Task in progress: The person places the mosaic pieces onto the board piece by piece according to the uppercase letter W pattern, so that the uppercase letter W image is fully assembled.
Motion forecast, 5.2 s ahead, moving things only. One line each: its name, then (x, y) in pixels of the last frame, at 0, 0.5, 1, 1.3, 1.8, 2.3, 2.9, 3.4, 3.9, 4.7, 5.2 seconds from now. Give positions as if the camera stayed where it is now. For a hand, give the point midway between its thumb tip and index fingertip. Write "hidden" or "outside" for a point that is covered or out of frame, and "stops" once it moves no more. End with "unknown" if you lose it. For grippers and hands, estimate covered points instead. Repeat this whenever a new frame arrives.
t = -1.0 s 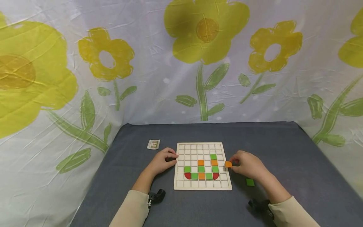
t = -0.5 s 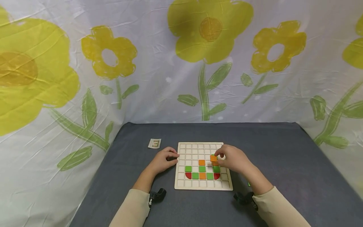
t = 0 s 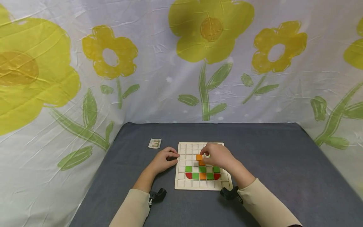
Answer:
orange square mosaic tile: (199, 158) (188, 161) stops
green square mosaic tile: (251, 183) (251, 183) (251, 183) (251, 183) (251, 183) hidden hidden (251, 183) (251, 183) (244, 171) (225, 161)
right hand: (197, 157) (187, 160) (187, 161) (186, 161) (190, 160) (204, 164) (227, 174) (245, 184) (248, 184) (241, 172) (223, 162)

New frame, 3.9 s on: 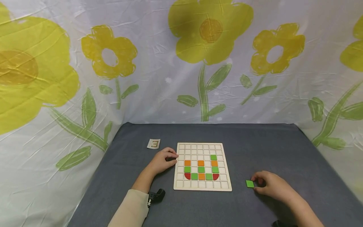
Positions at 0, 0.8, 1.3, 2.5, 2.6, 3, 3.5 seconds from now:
green square mosaic tile: (250, 183) (243, 171) (225, 161) (191, 156) (190, 156) (188, 156) hidden
right hand: (247, 185) (240, 172) (223, 162) (190, 156) (189, 156) (186, 156) unknown

